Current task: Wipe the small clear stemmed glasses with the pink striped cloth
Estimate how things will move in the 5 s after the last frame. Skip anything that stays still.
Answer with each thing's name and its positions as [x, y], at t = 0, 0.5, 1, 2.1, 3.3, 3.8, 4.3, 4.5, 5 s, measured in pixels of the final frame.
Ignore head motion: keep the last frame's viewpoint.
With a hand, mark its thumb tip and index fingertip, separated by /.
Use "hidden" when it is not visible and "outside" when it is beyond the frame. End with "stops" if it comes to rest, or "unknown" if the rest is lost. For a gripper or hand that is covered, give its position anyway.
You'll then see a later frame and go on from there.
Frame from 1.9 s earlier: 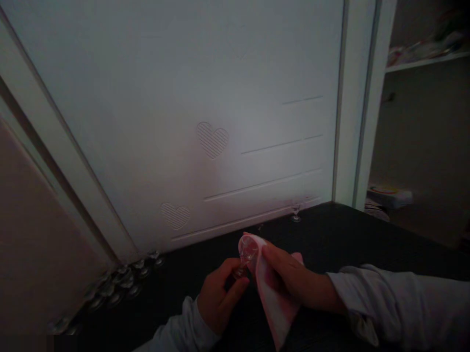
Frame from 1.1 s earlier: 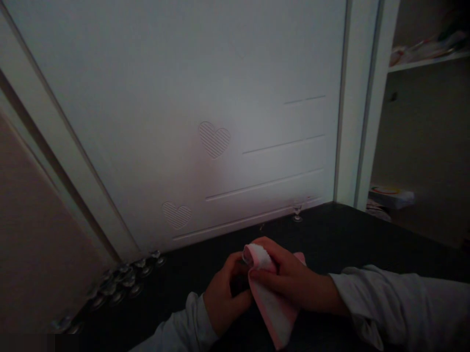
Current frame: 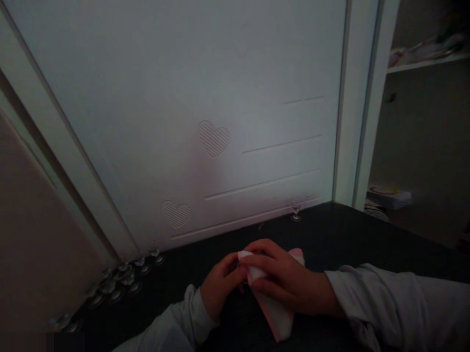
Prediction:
small clear stemmed glass: [245, 274] [244, 277] [243, 279] [238, 266] [240, 272] [242, 270] [250, 270] [251, 269] [251, 277]
pink and white striped cloth: [274, 298] [275, 299] [275, 301] [275, 295] [273, 288] [275, 289] [279, 292] [282, 295] [285, 299]
left hand: [248, 267]/[253, 257] [247, 275]/[254, 264] [240, 278]/[254, 265] [248, 271]/[242, 263] [242, 280]/[246, 270] [242, 279]/[246, 270] [244, 284]/[255, 279] [242, 285]/[256, 280] [242, 292]/[262, 284]
right hand: [257, 286]/[238, 260] [256, 286]/[235, 262] [254, 284]/[238, 274] [253, 274]/[251, 269] [255, 263]/[243, 236] [257, 261]/[244, 247] [258, 261]/[250, 263] [259, 266]/[252, 265] [255, 263]/[254, 272]

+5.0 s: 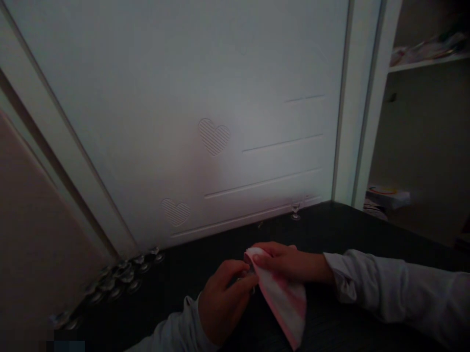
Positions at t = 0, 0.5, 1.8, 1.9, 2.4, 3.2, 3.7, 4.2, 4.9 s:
small clear stemmed glass: [249, 273] [248, 275] [241, 289] [240, 286] [240, 284] [239, 258] [238, 275] [244, 272] [244, 270]
pink and white striped cloth: [283, 294] [285, 297] [283, 301] [283, 300] [282, 299] [271, 279] [272, 300] [267, 285] [270, 285]
left hand: [240, 287]/[261, 279] [243, 282]/[254, 272] [248, 283]/[256, 276] [247, 280]/[254, 274] [247, 279]/[249, 274] [245, 263]/[247, 266] [249, 279]/[247, 284] [251, 288]/[249, 277] [250, 283]/[246, 272]
right hand: [253, 258]/[252, 268] [254, 273]/[256, 273] [251, 279]/[251, 273] [252, 278]/[250, 267] [252, 269]/[258, 276] [258, 233]/[249, 242] [248, 277]/[243, 263] [252, 245]/[256, 260] [251, 254]/[255, 258]

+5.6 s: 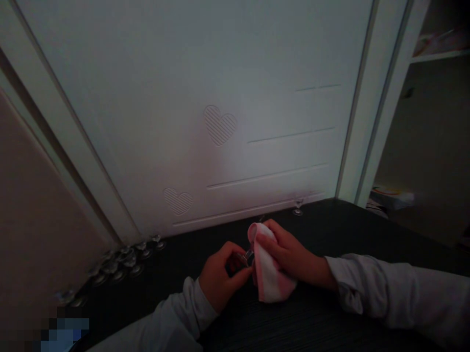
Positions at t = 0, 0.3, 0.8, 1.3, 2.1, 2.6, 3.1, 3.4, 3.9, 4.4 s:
small clear stemmed glass: [248, 255] [246, 257] [246, 258] [245, 247] [245, 244] [243, 241] [241, 235] [242, 236] [244, 238] [246, 241]
pink and white striped cloth: [269, 268] [270, 276] [272, 278] [271, 270] [271, 273] [270, 268] [272, 263] [271, 267] [271, 272] [272, 276]
left hand: [252, 270]/[246, 260] [253, 271]/[248, 263] [253, 271]/[250, 265] [245, 255]/[246, 258] [236, 239]/[242, 251] [250, 257]/[240, 251] [243, 247]/[238, 250] [247, 250]/[239, 251] [246, 251]/[240, 252] [247, 253]/[242, 256]
right hand: [258, 236]/[259, 239] [255, 253]/[252, 237] [255, 251]/[264, 255] [259, 242]/[261, 250] [258, 249]/[255, 247] [256, 243]/[255, 243] [262, 229]/[256, 235] [264, 228]/[256, 234] [261, 234]/[253, 233] [257, 240]/[257, 243]

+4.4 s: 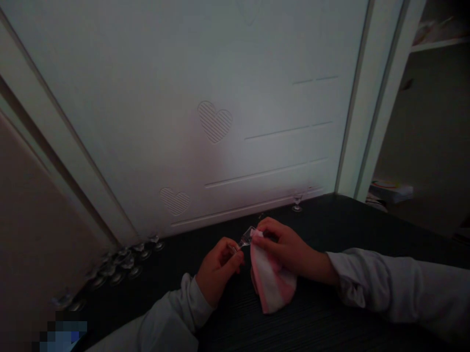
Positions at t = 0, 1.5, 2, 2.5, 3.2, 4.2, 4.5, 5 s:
small clear stemmed glass: [244, 240] [248, 250] [249, 254] [249, 265] [246, 245] [245, 242] [245, 247] [245, 250]
pink and white striped cloth: [271, 275] [271, 277] [272, 273] [272, 274] [270, 272] [268, 261] stops
left hand: [245, 252]/[240, 255] [252, 266]/[248, 272] [256, 273]/[250, 276] [259, 279]/[249, 277] [249, 258]/[245, 267] [248, 258]/[246, 254] stops
right hand: [255, 238]/[255, 242] [253, 254]/[251, 246] [254, 244]/[259, 250] [251, 247]/[259, 253] [256, 245]/[260, 248] [255, 237]/[259, 242] [254, 239]/[260, 242] [254, 244]/[258, 242]

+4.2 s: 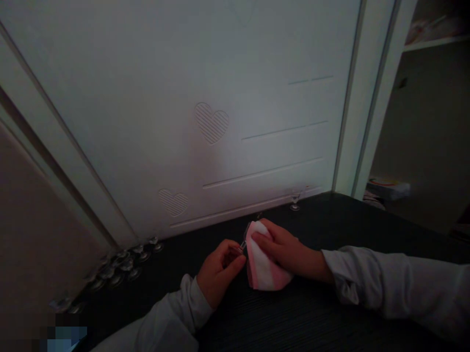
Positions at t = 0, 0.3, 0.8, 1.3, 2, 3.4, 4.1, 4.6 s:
small clear stemmed glass: [243, 242] [243, 247] [242, 250] [243, 253] [244, 239] stops
left hand: [246, 258]/[244, 254] [246, 259]/[245, 254] [247, 260]/[247, 255] [249, 267]/[250, 261] [242, 252]/[244, 257] [244, 254]/[237, 244] stops
right hand: [253, 236]/[257, 241] [252, 238]/[258, 242] [251, 244]/[255, 241] [250, 251]/[255, 241] [252, 245]/[252, 240] stops

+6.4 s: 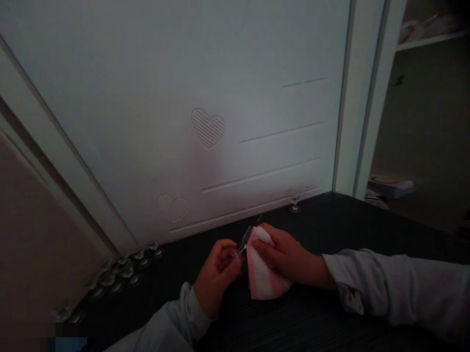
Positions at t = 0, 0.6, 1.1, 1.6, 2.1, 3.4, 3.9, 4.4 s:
small clear stemmed glass: [243, 243] [243, 245] [243, 248] [245, 248] [244, 247] [240, 250] [241, 259] [238, 260]
pink and white striped cloth: [265, 267] [264, 271] [264, 268] [266, 265] [265, 278] [264, 282] [258, 278] [261, 279]
left hand: [241, 256]/[238, 249] [237, 254]/[243, 269] [248, 269]/[243, 256] [241, 259]/[247, 257] [239, 260]/[245, 257] [237, 257]/[244, 255] [240, 266]/[249, 264] [239, 271]/[241, 255]
right hand: [255, 242]/[257, 249] [252, 247]/[258, 250] [252, 245]/[256, 250] [254, 239]/[259, 250] [256, 257]/[252, 257] [256, 268]/[240, 257] [254, 254]/[244, 247] [258, 267]/[251, 255]

